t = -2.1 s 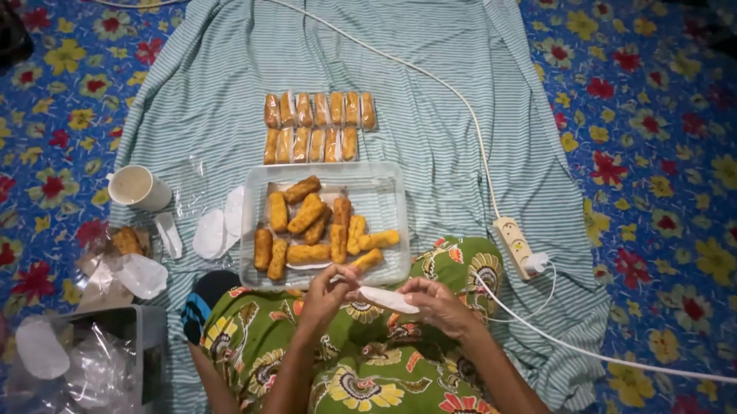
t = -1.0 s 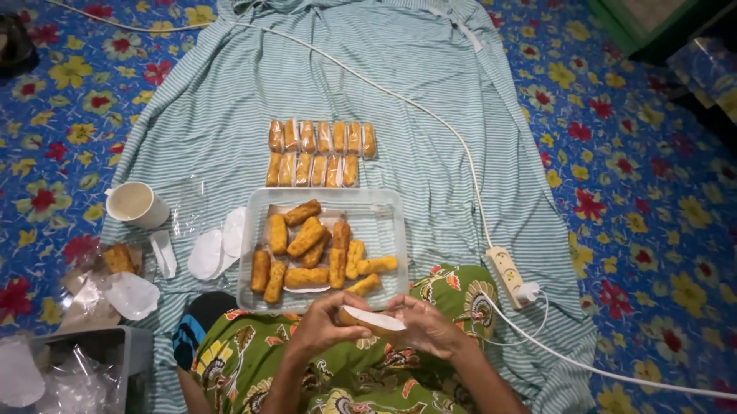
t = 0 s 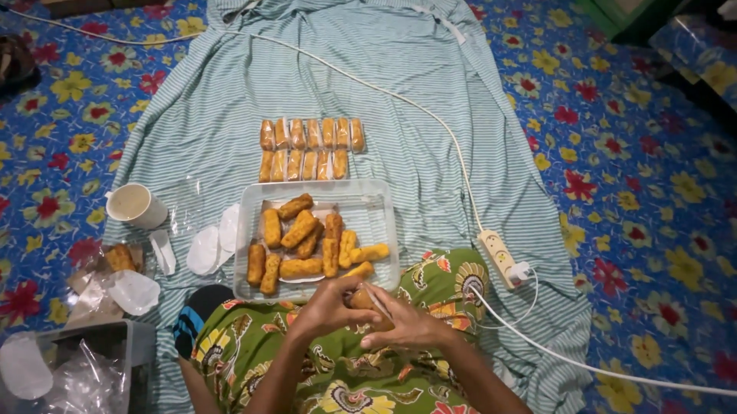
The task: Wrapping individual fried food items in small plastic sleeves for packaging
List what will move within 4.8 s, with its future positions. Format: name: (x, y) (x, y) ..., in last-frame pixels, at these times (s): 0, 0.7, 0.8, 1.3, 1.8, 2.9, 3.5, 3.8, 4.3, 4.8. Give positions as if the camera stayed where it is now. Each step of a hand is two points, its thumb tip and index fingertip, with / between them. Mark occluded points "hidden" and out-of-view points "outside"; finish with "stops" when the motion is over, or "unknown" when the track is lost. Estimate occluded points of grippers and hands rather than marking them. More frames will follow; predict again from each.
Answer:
fried snack with white paper liner in a clear plastic sleeve: (371, 306) (375, 270) (384, 251) (394, 206) (411, 211) (414, 216) (407, 210) (404, 207) (405, 213) (409, 222)
left hand: (376, 319)/(375, 297) (351, 266)/(344, 266) (336, 253)/(332, 265) (357, 256)/(348, 228) (342, 255)/(343, 247) (383, 266)/(365, 236) (354, 243)/(344, 232) (372, 239)/(362, 222) (372, 241)/(370, 235) (377, 254)/(381, 254)
right hand: (362, 344)/(364, 282) (365, 277)/(368, 272) (375, 251)/(374, 248) (402, 198)/(388, 190) (415, 207)/(409, 196) (405, 242)/(415, 203) (388, 237)/(409, 202) (378, 239)/(407, 201) (376, 246)/(405, 205) (384, 247)/(407, 218)

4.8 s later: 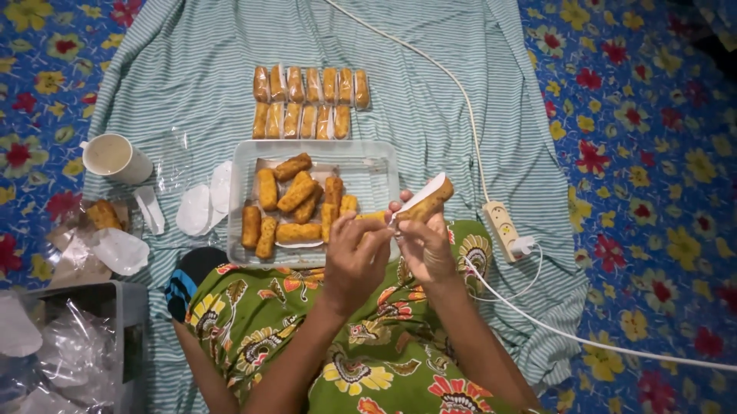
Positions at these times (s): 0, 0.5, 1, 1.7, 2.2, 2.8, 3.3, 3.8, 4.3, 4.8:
fried snack with white paper liner in a clear plastic sleeve: (425, 201) (426, 205) (418, 202) (415, 198) (419, 203) (415, 222) (401, 249) (402, 238) (397, 247) (396, 259)
left hand: (387, 234)/(392, 235) (405, 255)/(398, 234) (391, 236)/(390, 232) (389, 225)/(382, 226) (378, 223)/(374, 231) (367, 259)/(367, 257) (370, 254)/(394, 244) (365, 251)/(399, 249) (371, 245)/(401, 241) (364, 247)/(401, 242)
right hand: (396, 227)/(422, 195) (390, 225)/(423, 188) (412, 213)/(418, 193) (393, 232)/(409, 190) (390, 235)/(418, 191) (392, 268)/(409, 215) (393, 295)/(395, 222) (399, 282)/(389, 218) (404, 295)/(390, 232) (403, 303)/(402, 234)

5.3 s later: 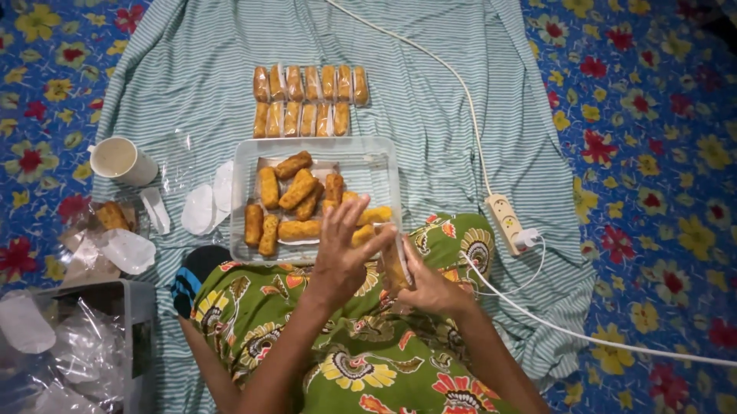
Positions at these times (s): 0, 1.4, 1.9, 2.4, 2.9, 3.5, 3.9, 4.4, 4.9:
fried snack with white paper liner in a clear plastic sleeve: (395, 260) (394, 266) (392, 270) (392, 268) (392, 266) (394, 274) (397, 273) (395, 262) (421, 234)
left hand: (357, 244)/(395, 230) (353, 249)/(383, 233) (347, 256)/(380, 235) (346, 253)/(376, 234) (342, 251)/(370, 233) (345, 260)/(371, 244) (350, 264)/(379, 240) (348, 248)/(369, 232) (280, 241)/(270, 226)
right hand: (400, 308)/(404, 237) (405, 305)/(373, 244) (403, 309)/(372, 246) (407, 308)/(371, 247) (406, 305)/(371, 244) (407, 313)/(371, 253) (410, 314)/(377, 253) (405, 300)/(376, 245) (419, 267)/(416, 219)

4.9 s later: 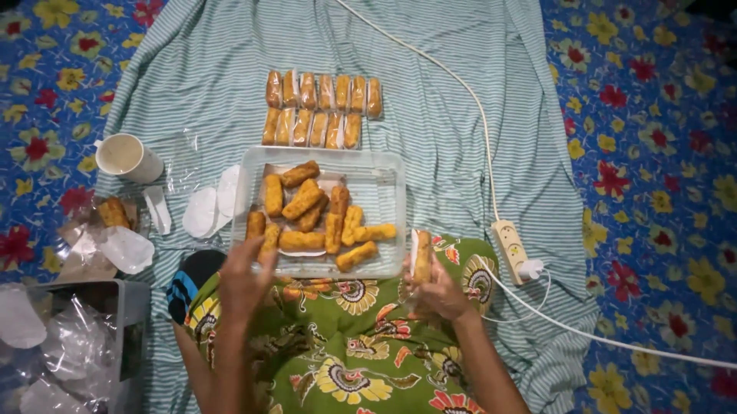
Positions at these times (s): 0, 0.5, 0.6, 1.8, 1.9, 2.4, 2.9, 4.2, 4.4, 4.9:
fried snack with white paper liner in a clear plastic sleeve: (421, 258) (415, 257) (414, 257) (403, 254) (403, 255) (403, 253) (408, 253) (356, 301) (347, 305) (344, 309)
left hand: (276, 255)/(267, 239) (176, 371)/(179, 382) (179, 379)/(185, 384) (181, 381)/(193, 390) (182, 385)/(195, 391) (183, 381)/(198, 389) (175, 363)/(164, 367) (312, 284)/(325, 273) (307, 277)/(314, 246) (313, 282)/(323, 280)
right hand: (416, 292)/(417, 242) (407, 282)/(417, 239) (408, 285)/(416, 237) (402, 280)/(394, 244) (402, 281)/(393, 249) (405, 283)/(393, 254) (408, 280)/(398, 257) (350, 344)/(346, 269) (347, 350)/(335, 276) (350, 353)/(330, 281)

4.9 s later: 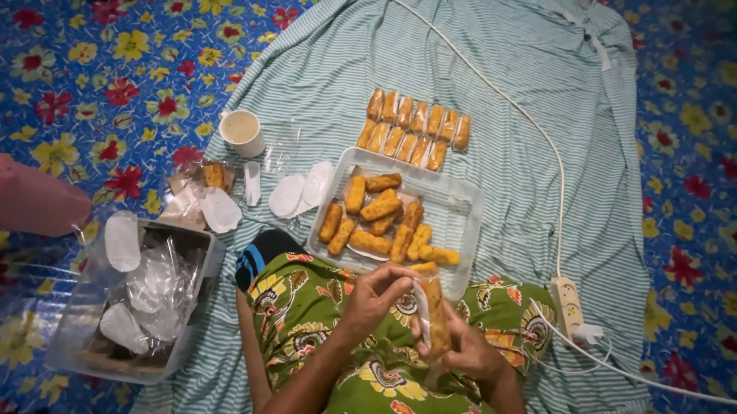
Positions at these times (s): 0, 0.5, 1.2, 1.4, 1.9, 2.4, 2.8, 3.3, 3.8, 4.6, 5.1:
fried snack with white paper liner in a clear plastic sleeve: (432, 315) (427, 328) (429, 314) (426, 309) (422, 304) (433, 290) (441, 286) (447, 284) (440, 286) (460, 267) (475, 263)
left hand: (409, 282)/(416, 283) (408, 286)/(408, 296) (411, 279)/(417, 277) (410, 269)/(413, 273) (403, 264)/(423, 265) (415, 288)/(433, 279) (424, 296)/(445, 282) (426, 304)/(448, 287) (437, 296)/(453, 267) (429, 296)/(451, 278) (443, 303)/(448, 280)
right hand: (432, 358)/(421, 286) (429, 374)/(413, 295) (432, 365)/(415, 291) (429, 359)/(414, 284) (424, 348)/(413, 278) (429, 339)/(428, 272) (432, 336)/(435, 266) (436, 334)/(443, 263) (434, 334)/(442, 269) (444, 312)/(452, 254) (446, 302)/(469, 258)

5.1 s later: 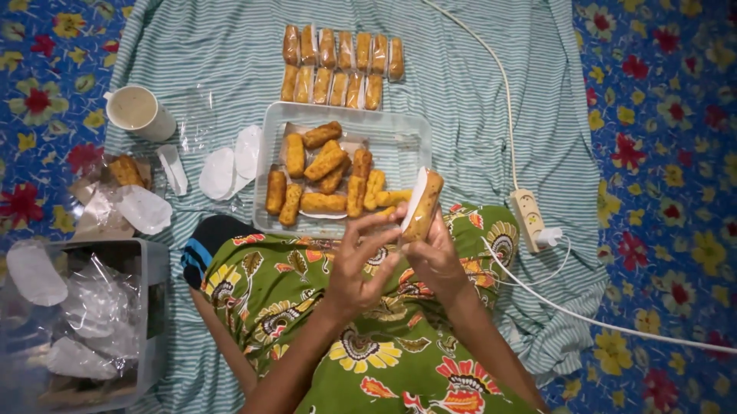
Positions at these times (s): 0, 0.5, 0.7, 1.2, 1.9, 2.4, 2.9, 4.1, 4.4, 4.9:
fried snack with white paper liner in a clear plastic sleeve: (421, 206) (428, 202) (430, 201) (428, 197) (417, 212) (414, 217) (409, 219) (403, 244) (403, 243) (383, 227)
left hand: (396, 255)/(398, 231) (400, 255)/(395, 257) (404, 254)/(395, 250) (398, 239)/(397, 236) (390, 239)/(391, 242) (390, 239)/(383, 235) (390, 249)/(391, 253) (397, 271)/(402, 256) (388, 262)/(399, 252) (370, 249)/(383, 236)
right hand: (401, 253)/(416, 202) (405, 244)/(423, 203) (407, 242)/(426, 201) (413, 230)/(421, 200) (425, 212)/(404, 194) (421, 217)/(402, 200) (414, 221)/(401, 203) (414, 225)/(407, 207) (445, 203)/(425, 189) (400, 256)/(408, 238)

